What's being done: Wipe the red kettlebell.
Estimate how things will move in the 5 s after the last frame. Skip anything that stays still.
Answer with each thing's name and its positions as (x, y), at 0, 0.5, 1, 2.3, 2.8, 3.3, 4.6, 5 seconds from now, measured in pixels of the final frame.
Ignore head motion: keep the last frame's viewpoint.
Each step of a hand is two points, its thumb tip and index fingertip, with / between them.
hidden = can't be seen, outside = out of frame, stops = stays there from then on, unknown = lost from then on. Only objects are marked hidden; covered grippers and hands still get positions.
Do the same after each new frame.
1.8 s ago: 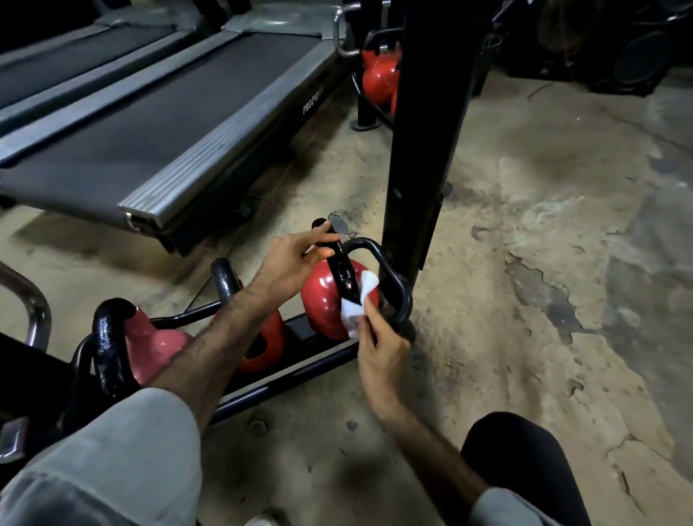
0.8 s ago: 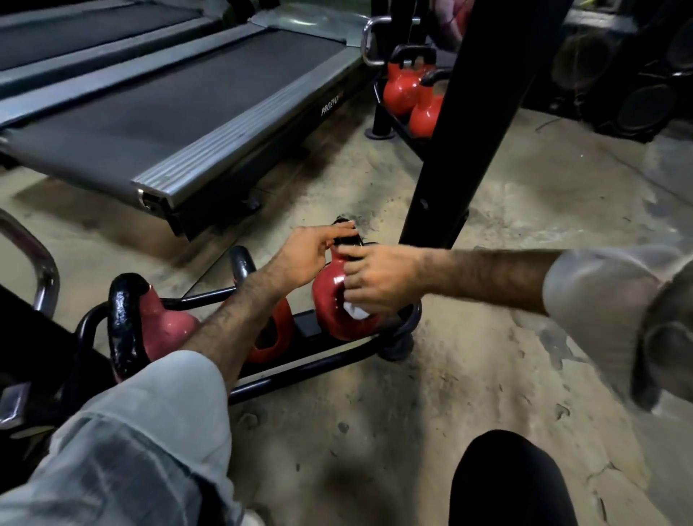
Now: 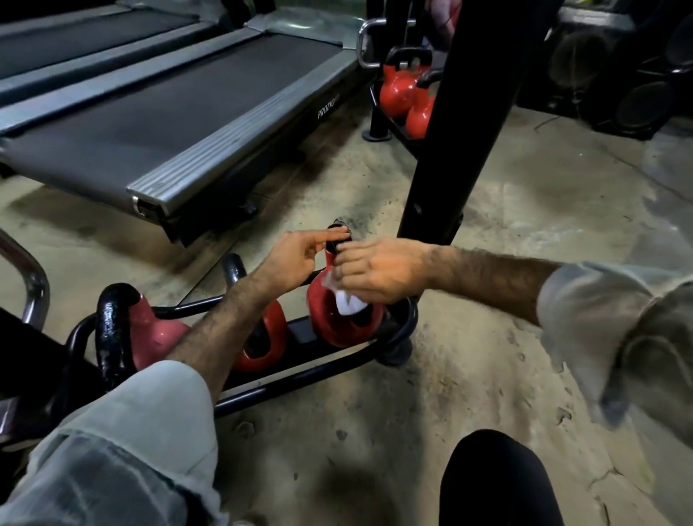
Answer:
white wipe: (346, 297) (356, 254) (354, 235) (334, 243) (330, 234) (326, 227) (368, 258) (343, 224)
left hand: (317, 252)/(347, 233) (339, 254)/(347, 233) (356, 286)/(355, 264) (355, 284)/(356, 264) unknown
right hand: (351, 289)/(338, 281) (363, 247)/(349, 258) (348, 242)/(342, 244) (332, 237)/(327, 238) unknown

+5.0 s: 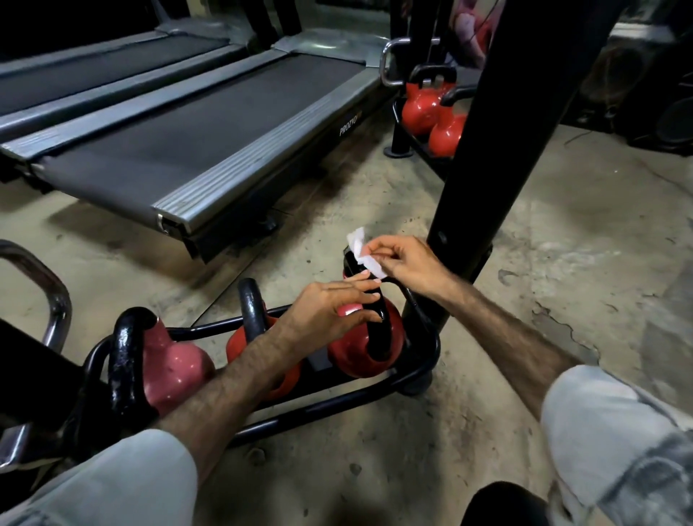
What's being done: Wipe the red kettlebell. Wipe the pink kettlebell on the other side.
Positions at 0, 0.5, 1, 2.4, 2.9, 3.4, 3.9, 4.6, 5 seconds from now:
white wipe: (363, 252) (347, 265) (341, 259) hidden hidden hidden outside outside outside
right hand: (376, 259)/(361, 256) (371, 266)/(347, 263) (351, 258)/(338, 260) unknown

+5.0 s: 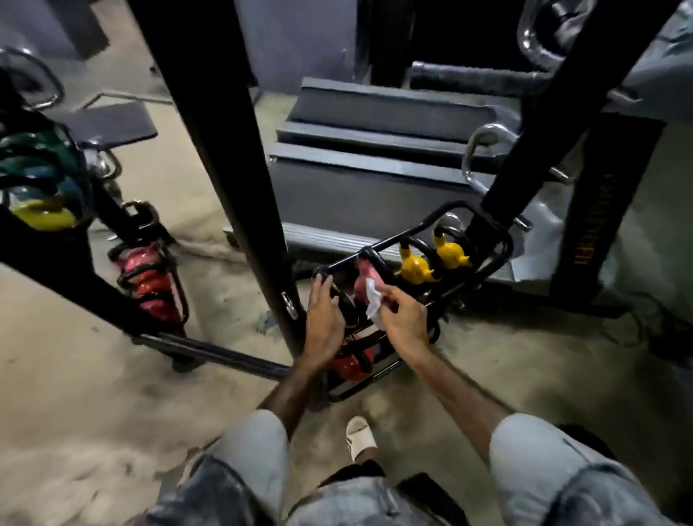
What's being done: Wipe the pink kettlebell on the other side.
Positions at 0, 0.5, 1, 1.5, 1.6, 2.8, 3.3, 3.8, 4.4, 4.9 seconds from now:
white wipe: (374, 300) (348, 318) (351, 319) (355, 321) (350, 314) hidden (350, 325) (352, 324) (343, 284) (329, 272)
left hand: (331, 300)/(328, 279) (343, 270)/(341, 276) (338, 290)/(339, 280) stops
right hand: (377, 299)/(375, 287) (354, 312)/(348, 309) (361, 315)/(352, 301) (366, 321)/(359, 303) (356, 307)/(349, 292) unknown

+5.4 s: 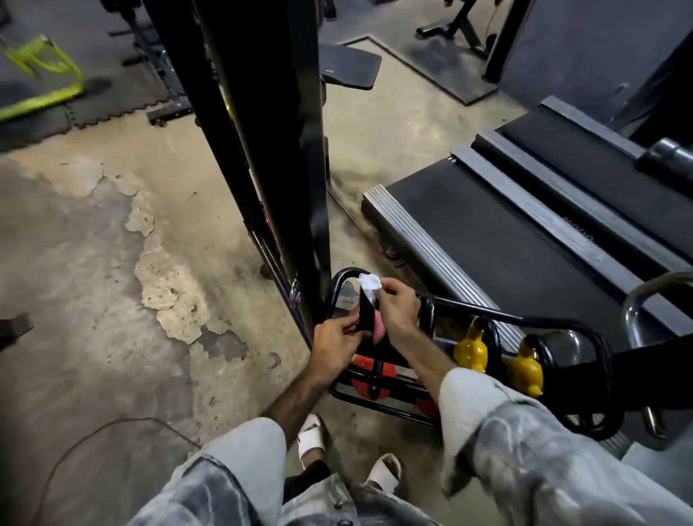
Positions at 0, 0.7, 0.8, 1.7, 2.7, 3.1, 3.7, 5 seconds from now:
white wipe: (370, 286) (356, 290) (351, 298) (361, 279) (382, 293) (457, 300) (423, 359) (417, 344)
left hand: (372, 334)/(366, 317) (370, 334)/(368, 310) (372, 329)/(370, 313) (372, 329)/(361, 304) (373, 333)/(361, 309) (373, 322)/(372, 301) (423, 325)/(432, 323) (423, 311)/(437, 319)
right hand: (370, 280)/(371, 283) (361, 278)/(369, 287) (358, 290)/(369, 292) (374, 279)/(371, 282) (380, 285)/(368, 302) (467, 305)/(464, 298) (417, 369)/(422, 364) (430, 339)/(420, 337)

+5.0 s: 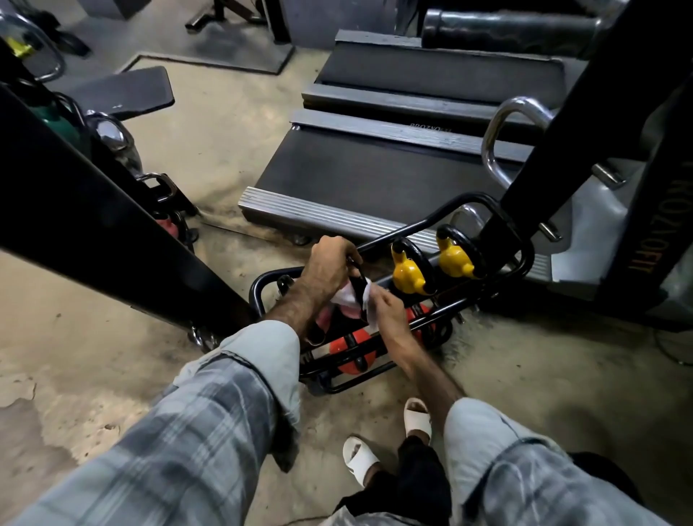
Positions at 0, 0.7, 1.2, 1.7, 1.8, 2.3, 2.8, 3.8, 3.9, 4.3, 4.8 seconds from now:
white wipe: (357, 299) (358, 298) (351, 295) (350, 296) (357, 306) (354, 249) (349, 239) (336, 263) (337, 264) (340, 252) (347, 268)
left hand: (342, 268)/(359, 267) (343, 269)/(358, 265) (357, 274)/(363, 265) (347, 272)/(359, 261) (347, 272)/(358, 262) (369, 289)/(352, 273) (372, 286)/(347, 273) (374, 282)/(349, 269) (373, 284)/(349, 270) stops
right hand: (364, 287)/(356, 292) (365, 324)/(355, 304) (372, 301)/(367, 302) (377, 300)/(363, 303) (383, 301)/(361, 306) (357, 255)/(356, 256) (349, 255)/(348, 253) (332, 252)/(345, 257) (333, 257)/(343, 263) (344, 248)/(349, 259) (361, 257)/(356, 261)

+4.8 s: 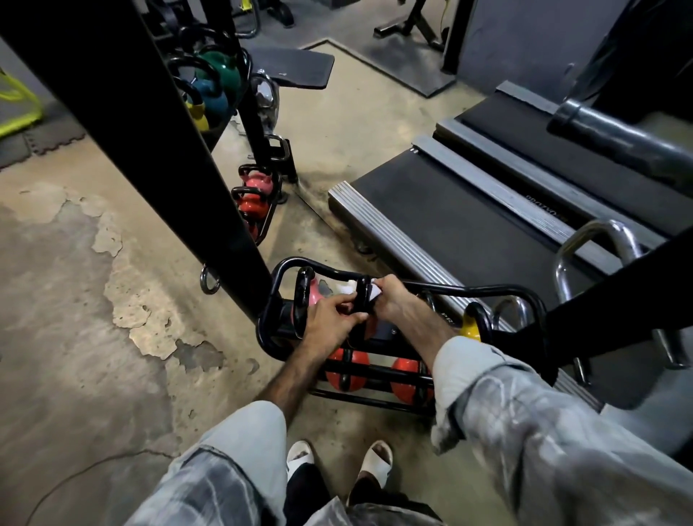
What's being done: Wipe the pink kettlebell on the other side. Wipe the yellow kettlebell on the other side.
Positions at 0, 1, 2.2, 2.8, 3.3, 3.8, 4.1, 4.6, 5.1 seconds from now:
white wipe: (360, 290) (424, 302) (426, 341) (424, 336) (428, 336) (424, 328) (417, 335) (429, 323) (433, 322)
left hand: (366, 316)/(356, 293) (370, 306)/(364, 289) (425, 316)/(433, 309) (429, 314)/(435, 308) (426, 315)/(436, 310) (424, 314)/(437, 309) (414, 313)/(434, 301) (442, 352)/(431, 345) (423, 353)/(416, 342)
right hand: (378, 288)/(369, 288) (444, 303)/(439, 290) (434, 338)/(441, 330) (441, 324)/(442, 322) (448, 326)/(435, 328) (422, 345)/(418, 340) (433, 343)/(427, 341) (429, 315)/(426, 314) (429, 311)/(423, 306)

